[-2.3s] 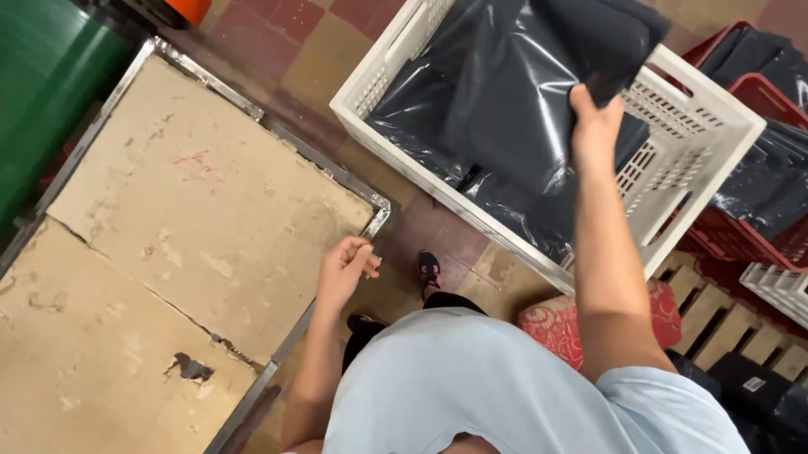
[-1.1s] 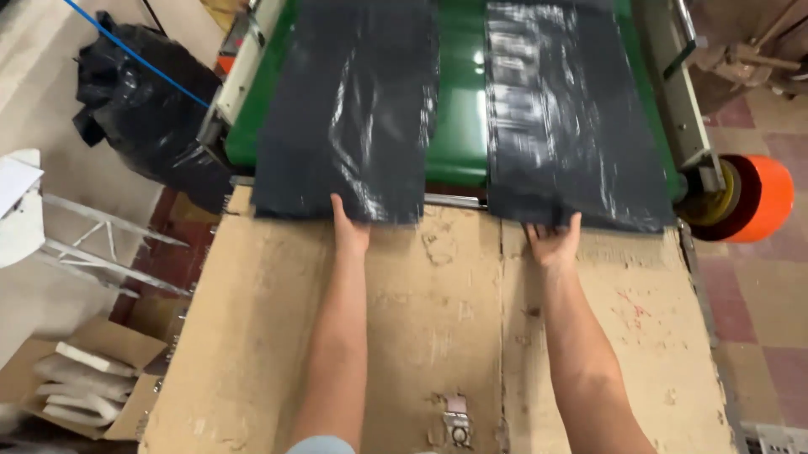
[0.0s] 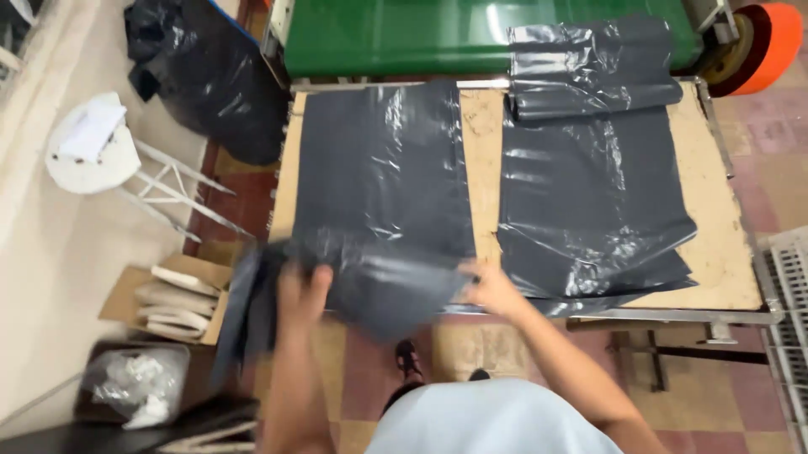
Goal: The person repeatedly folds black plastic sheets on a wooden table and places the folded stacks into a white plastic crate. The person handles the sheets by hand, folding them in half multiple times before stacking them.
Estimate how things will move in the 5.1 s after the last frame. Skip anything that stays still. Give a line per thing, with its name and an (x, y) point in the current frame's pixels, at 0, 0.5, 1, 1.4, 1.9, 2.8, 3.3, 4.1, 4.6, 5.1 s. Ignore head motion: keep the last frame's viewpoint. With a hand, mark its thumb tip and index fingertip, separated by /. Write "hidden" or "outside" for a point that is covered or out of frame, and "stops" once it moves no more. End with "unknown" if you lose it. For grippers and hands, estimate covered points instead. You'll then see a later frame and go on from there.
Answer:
black plastic sheet bundle: (372, 214) (389, 168) (382, 187) (389, 190) (384, 211) (384, 233) (393, 228) (373, 236) (380, 233) (380, 233)
black plastic sheet bundle: (593, 177) (593, 177) (593, 177) (593, 177) (593, 177) (593, 177) (593, 177) (593, 177) (597, 185) (638, 175)
left hand: (331, 266)/(314, 240) (313, 236)/(294, 242) (304, 269)/(292, 265) (400, 211)/(394, 182) (315, 155)/(360, 169) (376, 212)/(367, 183) (333, 287)/(328, 282) (339, 223)/(325, 207) (542, 268)/(556, 236) (572, 250)/(566, 241)
right hand: (453, 286)/(454, 267) (454, 196)/(469, 193) (462, 245)/(478, 237) (432, 132)/(439, 101) (426, 152)/(427, 144) (363, 203)/(371, 178) (369, 291)/(364, 256) (487, 258)/(488, 251) (682, 233)/(704, 226) (764, 239)/(747, 225)

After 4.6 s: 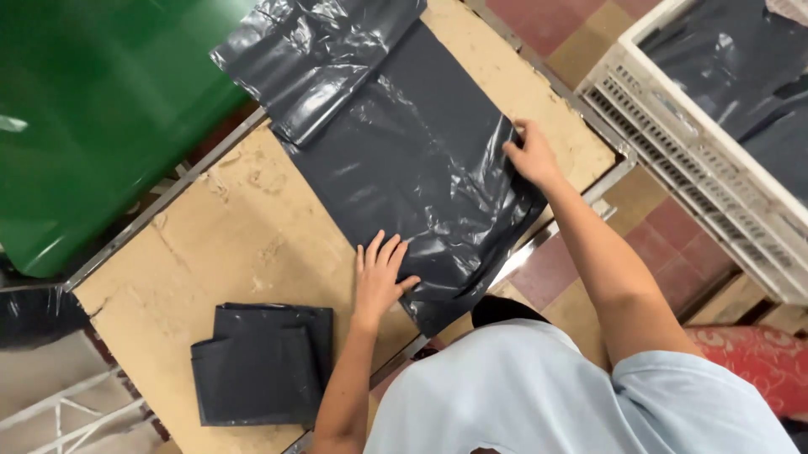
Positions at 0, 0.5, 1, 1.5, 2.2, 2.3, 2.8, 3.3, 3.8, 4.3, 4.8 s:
black plastic sheet bundle: (404, 164) (411, 169) (426, 195) (395, 153) (393, 154) (396, 154) (392, 153) (427, 186) (427, 202) (427, 211) (460, 179)
left hand: (417, 279)/(404, 244) (413, 282)/(403, 274) (343, 253)/(346, 241) (320, 193)/(311, 197) (395, 142)/(378, 124) (373, 118)/(349, 97) (423, 148)/(398, 125) (289, 184)/(346, 164) (353, 236)/(322, 232) (471, 280)/(460, 280) (407, 181)/(396, 198)
right hand: (505, 145)/(518, 121) (553, 148)/(533, 143) (548, 113)/(548, 122) (444, 99)/(448, 87) (442, 110)/(454, 93) (441, 109)/(452, 91) (404, 68)/(422, 49) (470, 144)/(469, 132) (524, 185)/(501, 171) (468, 281)/(443, 259) (499, 190)/(502, 203)

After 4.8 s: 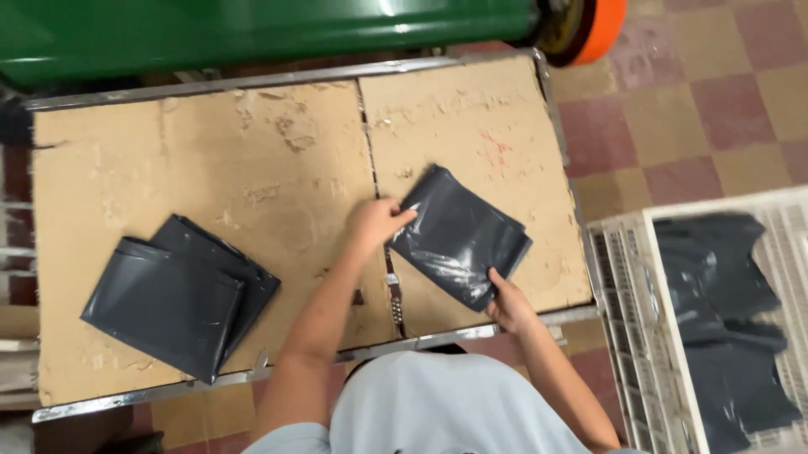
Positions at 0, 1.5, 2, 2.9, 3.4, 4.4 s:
black plastic sheet bundle: (179, 299) (187, 305) (195, 298) (234, 319) (503, 283) hidden
black plastic sheet bundle: (460, 237) (228, 280) (173, 301) (224, 326) (519, 291) (745, 411)
left hand: (419, 213)/(398, 220) (121, 268)/(115, 260) (115, 284)/(82, 272) (207, 298)/(192, 287) (448, 312)/(444, 297) (548, 344)/(550, 343)
right hand: (484, 266)/(479, 278) (260, 258)/(261, 245) (193, 339)/(170, 316) (253, 317)/(265, 275) (567, 325)/(563, 325) (778, 413)/(756, 404)

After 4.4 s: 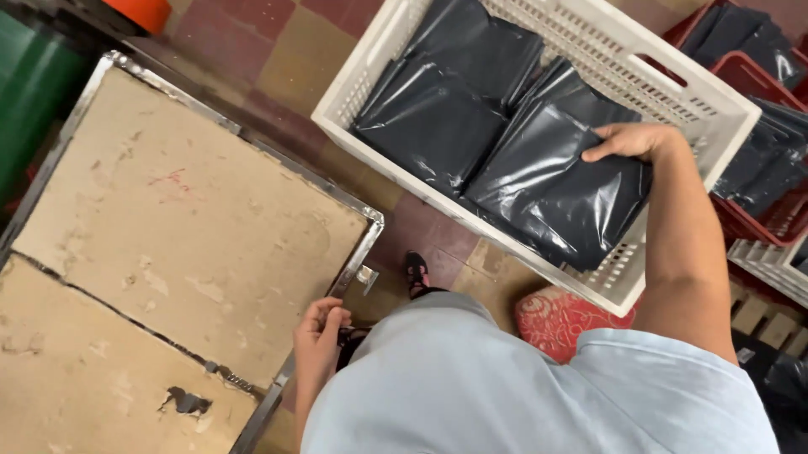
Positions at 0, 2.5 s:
left hand: (336, 309)/(342, 304) outside

